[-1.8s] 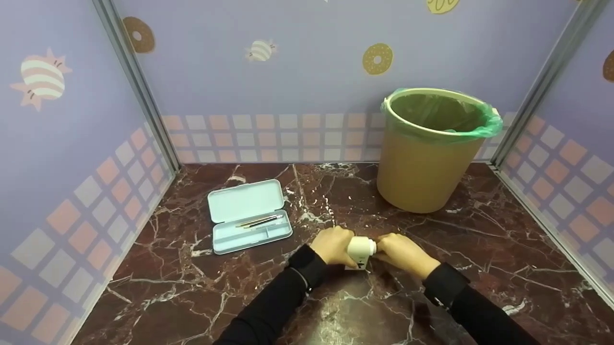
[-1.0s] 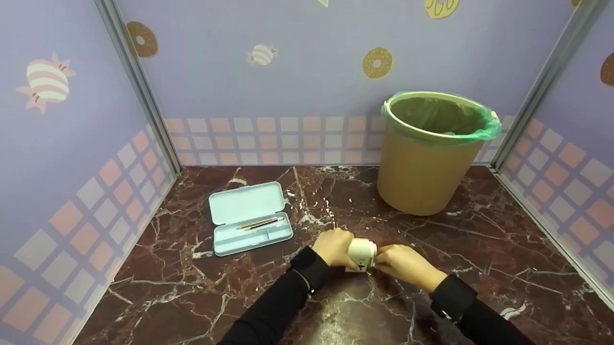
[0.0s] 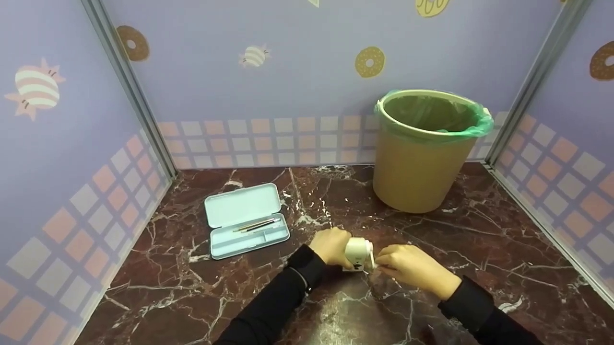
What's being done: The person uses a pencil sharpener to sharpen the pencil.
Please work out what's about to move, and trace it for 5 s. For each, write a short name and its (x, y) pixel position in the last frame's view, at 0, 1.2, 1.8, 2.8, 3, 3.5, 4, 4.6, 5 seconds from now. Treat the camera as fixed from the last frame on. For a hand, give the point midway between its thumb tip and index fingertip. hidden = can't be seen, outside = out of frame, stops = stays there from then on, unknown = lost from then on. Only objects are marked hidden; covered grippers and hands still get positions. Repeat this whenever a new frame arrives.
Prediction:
right hand: (375, 265) (372, 231) (370, 234) (373, 253) (371, 260) (373, 270) (375, 260) (372, 232) (370, 228)

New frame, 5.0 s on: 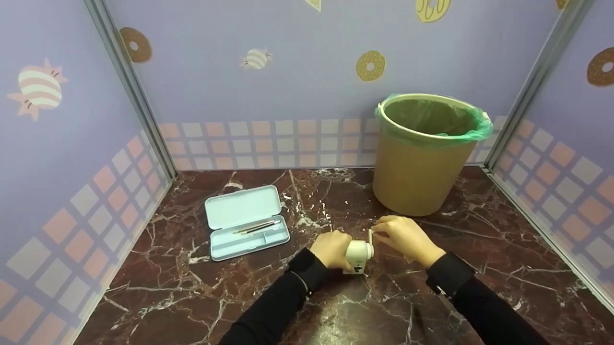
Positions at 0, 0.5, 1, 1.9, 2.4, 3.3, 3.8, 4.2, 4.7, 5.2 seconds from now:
right hand: (370, 230) (367, 234) (367, 238) (372, 261) (372, 268) (375, 265) (376, 247) (373, 232) (367, 230) (370, 248)

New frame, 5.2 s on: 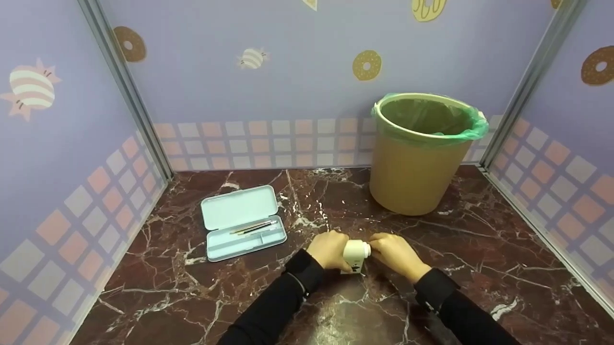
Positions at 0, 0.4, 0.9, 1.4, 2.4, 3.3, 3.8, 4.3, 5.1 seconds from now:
right hand: (366, 247) (367, 262) (370, 270) (372, 264) (367, 230) (368, 255) (369, 268) (373, 266) (368, 231)

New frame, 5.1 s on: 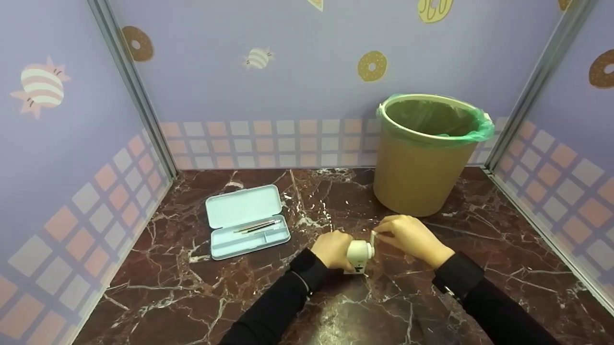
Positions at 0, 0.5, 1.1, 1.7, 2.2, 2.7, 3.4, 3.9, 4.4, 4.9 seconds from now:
right hand: (372, 231) (368, 234) (371, 261) (377, 271) (376, 250) (370, 230) (374, 257) (372, 262) (370, 263) (366, 252)

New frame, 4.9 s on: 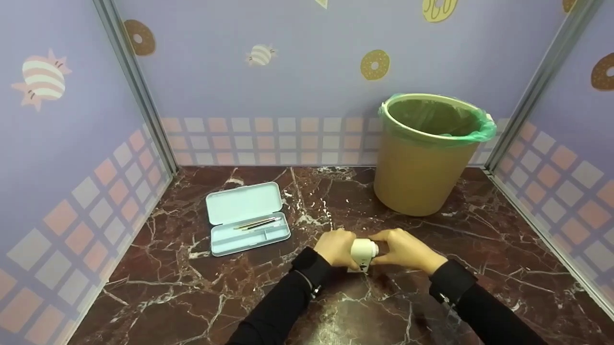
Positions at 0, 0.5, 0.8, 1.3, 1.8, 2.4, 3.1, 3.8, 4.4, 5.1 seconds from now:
left hand: (349, 255) (362, 254) (363, 255) (365, 244) (343, 243) (340, 244) (338, 244) stops

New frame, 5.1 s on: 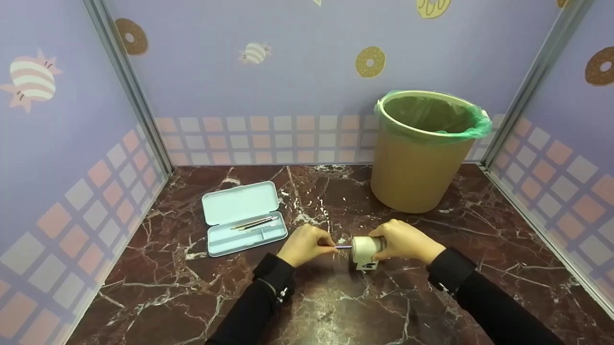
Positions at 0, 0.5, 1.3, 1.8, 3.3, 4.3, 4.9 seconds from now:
dark blue pencil: (340, 247) (339, 247) (339, 247) (338, 247) (328, 248) (333, 227) (346, 212)
left hand: (331, 244) (330, 244) (329, 245) (327, 244) (311, 246) (319, 232) (336, 224)

